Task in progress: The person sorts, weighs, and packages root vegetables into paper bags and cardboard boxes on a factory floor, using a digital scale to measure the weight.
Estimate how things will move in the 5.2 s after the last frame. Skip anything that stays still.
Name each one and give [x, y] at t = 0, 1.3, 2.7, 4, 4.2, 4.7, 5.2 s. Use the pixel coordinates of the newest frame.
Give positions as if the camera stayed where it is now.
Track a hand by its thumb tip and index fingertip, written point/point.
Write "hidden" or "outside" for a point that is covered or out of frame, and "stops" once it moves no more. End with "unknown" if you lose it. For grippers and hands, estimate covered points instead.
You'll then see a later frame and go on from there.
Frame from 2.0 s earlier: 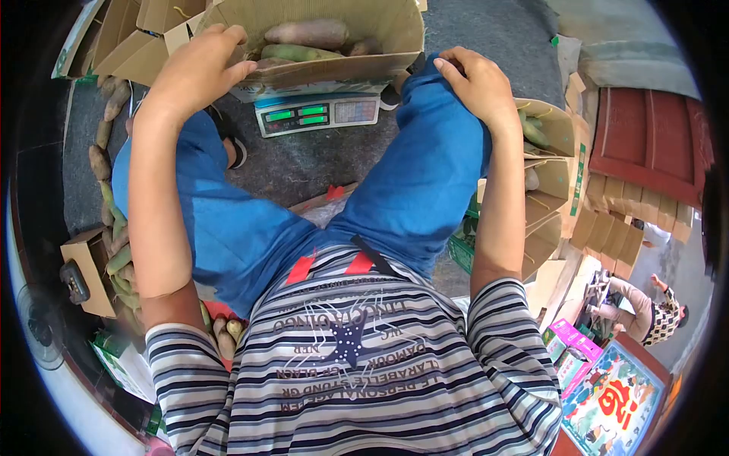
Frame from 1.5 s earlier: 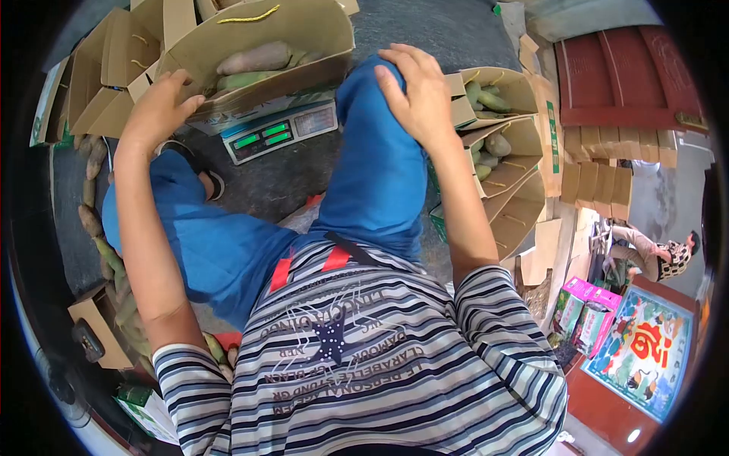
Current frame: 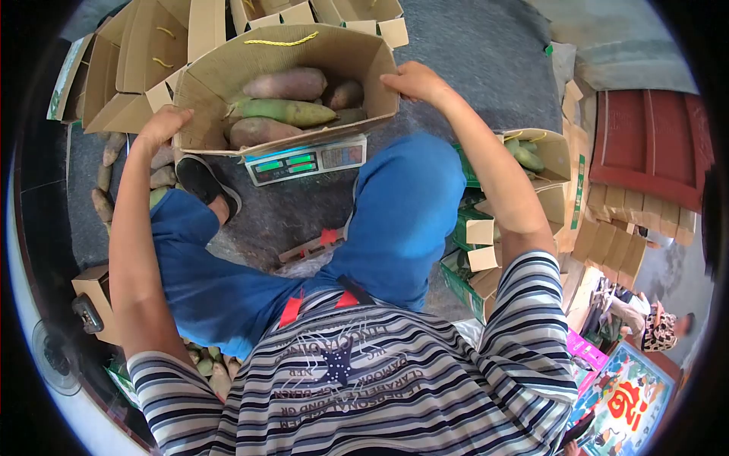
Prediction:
cardboard gift box with yellow handles: [285, 91] [497, 90] stops
cardboard gift box with yellow handles: [364, 16] [364, 16] [399, 11] [231, 123] [222, 127] [198, 135] [221, 119]
left hand: [193, 110]/[187, 123] [364, 155]/[350, 149] [265, 213]/[265, 195] [271, 205]/[273, 191] [268, 199]/[270, 180] [255, 187]/[255, 160] [142, 224]/[131, 222]
right hand: [384, 80]/[394, 89] [509, 43]/[510, 39] [407, 42]/[413, 40] [348, 120]/[337, 101] [327, 122]/[320, 110] [316, 111]/[316, 104] [300, 131]/[300, 120]

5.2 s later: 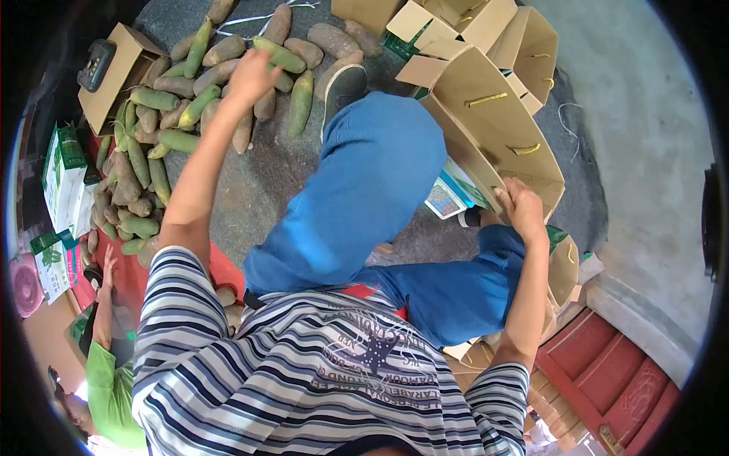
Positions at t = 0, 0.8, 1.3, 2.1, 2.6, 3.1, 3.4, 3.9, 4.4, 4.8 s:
brown radish: [210, 114] [218, 118] [261, 101] hidden hidden hidden [445, 117] stops
brown radish: [243, 130] [243, 130] [243, 130] [243, 130] [269, 131] [279, 125] [304, 68] [476, 155] stops
green radish: hidden hidden hidden hidden hidden hidden [319, 207] [319, 207] [289, 203] [298, 144]
left hand: [278, 68]/[269, 53] [225, 128]/[218, 113] [276, 113]/[254, 87] [492, 123]/[495, 98] [287, 124]/[279, 97] [290, 137]/[280, 114] [335, 80]/[308, 51] [411, 71]/[400, 53] [303, 208]/[290, 189] [302, 140]/[289, 123]
right hand: [499, 191]/[501, 183] [500, 191]/[503, 184] [502, 193]/[505, 186] [499, 192]/[502, 183] [493, 189]/[496, 178] [494, 194]/[497, 181] [501, 202]/[501, 187] [496, 199]/[498, 186] [497, 197]/[500, 183] [546, 223]/[565, 222]

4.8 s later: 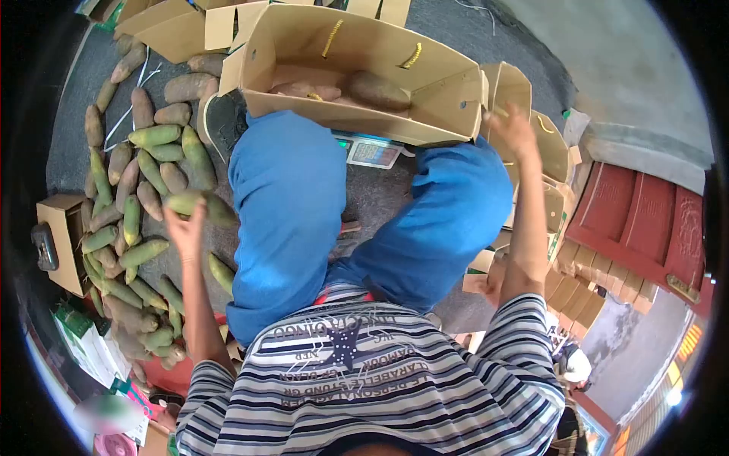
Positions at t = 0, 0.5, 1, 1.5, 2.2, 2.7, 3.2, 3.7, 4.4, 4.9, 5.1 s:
cardboard gift box with yellow handles: [359, 78] [359, 78] [359, 78] [359, 78] [359, 78] [359, 78] [363, 77] [356, 78] [344, 76] [345, 78] [354, 81]
cardboard gift box with yellow handles: [507, 97] [514, 110] [473, 5] [471, 11] stops
cardboard gift box with yellow handles: hidden hidden hidden hidden [599, 247] [511, 125] [500, 117] [512, 103] outside outside outside
green radish: [199, 207] [318, 35] [315, 98] stops
left hand: [200, 202]/[183, 196] [333, 46]/[317, 4] [335, 118]/[341, 69] [304, 132]/[309, 86] [270, 185]/[265, 143] [362, 184]/[368, 139] [372, 127]/[380, 96] [361, 128]/[364, 101] [368, 112]/[367, 105] [378, 112]/[377, 102] [380, 118]/[379, 109]
right hand: [486, 116]/[509, 101] [479, 138]/[489, 142] [462, 3]/[470, 6] [479, 38]/[474, 28] [463, 180]/[441, 180] [544, 159]/[567, 156] [461, 158]/[475, 155] [508, 126]/[511, 131] outside outside [512, 67]/[500, 57]

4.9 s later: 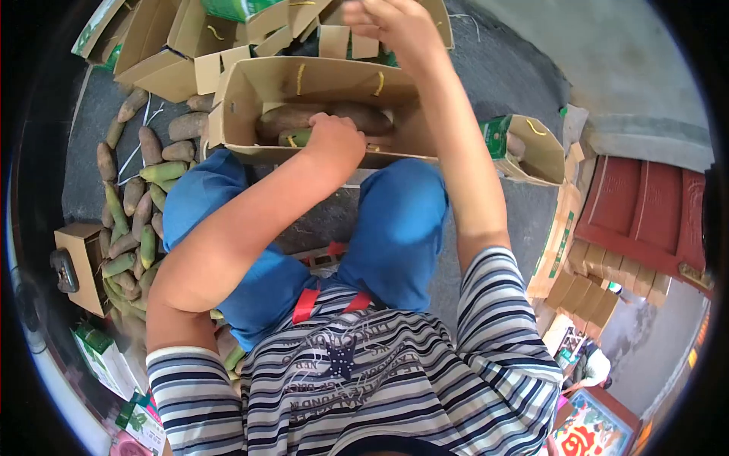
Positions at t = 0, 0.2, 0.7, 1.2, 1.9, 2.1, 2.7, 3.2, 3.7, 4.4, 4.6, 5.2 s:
cardboard gift box with yellow handles: hidden [553, 328] [547, 162] [490, 139] [474, 162] [487, 162] [407, 13] [418, 55] stops
cardboard gift box with yellow handles: hidden hidden hidden hidden hidden hidden hidden hidden hidden [498, 270] [499, 269] [509, 217]
left hand: [345, 148]/[345, 138] [347, 153]/[347, 145] [340, 155]/[343, 147] [338, 160]/[342, 151] [342, 159]/[345, 149] [339, 160]/[344, 149] [341, 159]/[343, 149] [341, 158]/[344, 148] [338, 156]/[341, 148] [335, 168]/[340, 147] [335, 164]/[340, 147] [328, 162]/[330, 147]
right hand: outside [463, 86]/[451, 78] [522, 167]/[528, 155] [563, 119]/[573, 122] [451, 183]/[451, 184] [494, 178]/[496, 187] [465, 14]/[463, 17] [480, 69]/[479, 61] [450, 194]/[450, 190] [507, 236]/[529, 243] [502, 281]/[525, 288] [511, 235]/[512, 241]

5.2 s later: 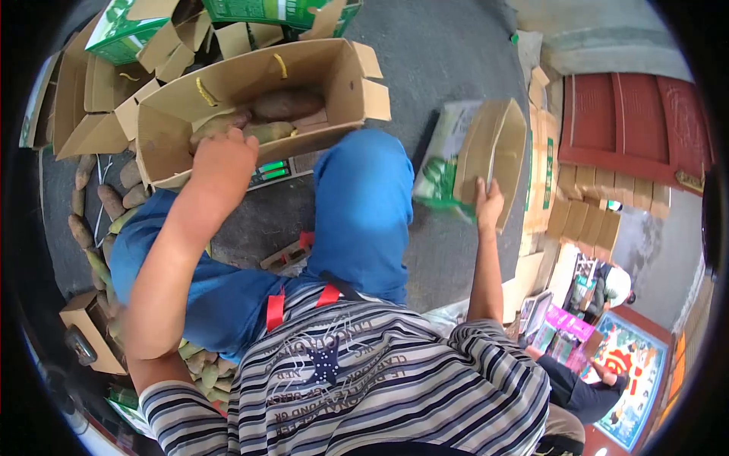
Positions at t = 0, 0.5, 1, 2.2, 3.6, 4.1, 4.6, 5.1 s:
cardboard gift box with yellow handles: [256, 112] [236, 115] [198, 163] [211, 127] [210, 122] [205, 121] [188, 156] [188, 159]
cardboard gift box with yellow handles: [473, 160] [390, 4] [372, 15] stops
green radish: hidden hidden hidden [211, 249] [271, 112] stops
brown radish: hidden hidden hidden [156, 281] [154, 276] [159, 274] [155, 264] [194, 141]
left hand: [244, 165]/[240, 149] [240, 165]/[243, 153] [130, 139]/[124, 126] [211, 265]/[197, 260] [152, 275]/[137, 280] [168, 284]/[154, 294] [151, 278]/[155, 278] [129, 196]/[104, 184]
right hand: [481, 179]/[484, 184] [382, 21]/[387, 17] [311, 67]/[303, 51] [251, 156]/[257, 140] [260, 153]/[254, 144] [253, 156]/[253, 144] [184, 191]/[191, 207] [188, 192]/[188, 201]

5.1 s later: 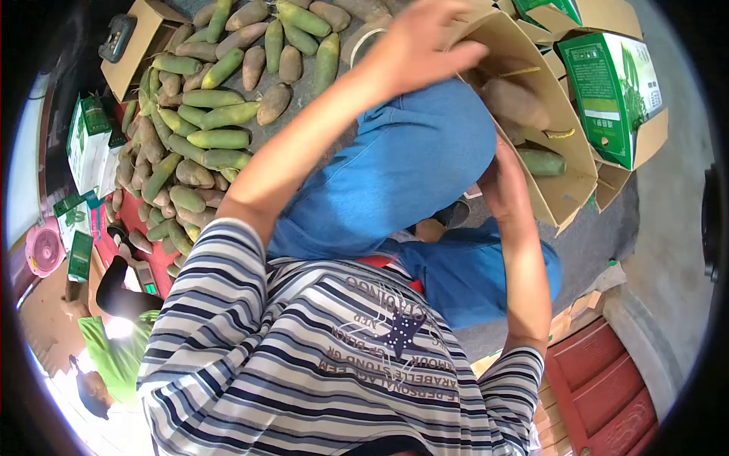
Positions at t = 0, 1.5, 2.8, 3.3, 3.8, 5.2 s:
cardboard gift box with yellow handles: [526, 120] [526, 107] [516, 105] [531, 115] [524, 108] [562, 160]
green radish: [286, 178] [286, 178] [296, 128] hidden hidden hidden
green radish: [260, 188] [260, 188] [260, 188] [260, 188] [293, 176] [652, 265]
left hand: [480, 56]/[469, 9] [442, 29]/outside [303, 121]/[288, 107] outside [302, 178]/[292, 158] [605, 203]/[628, 175]
right hand: [492, 124]/[466, 118] [513, 153]/[512, 144] [509, 150]/[509, 142] [511, 151]/[510, 144] [505, 151]/[506, 141] [512, 147]/[520, 153]

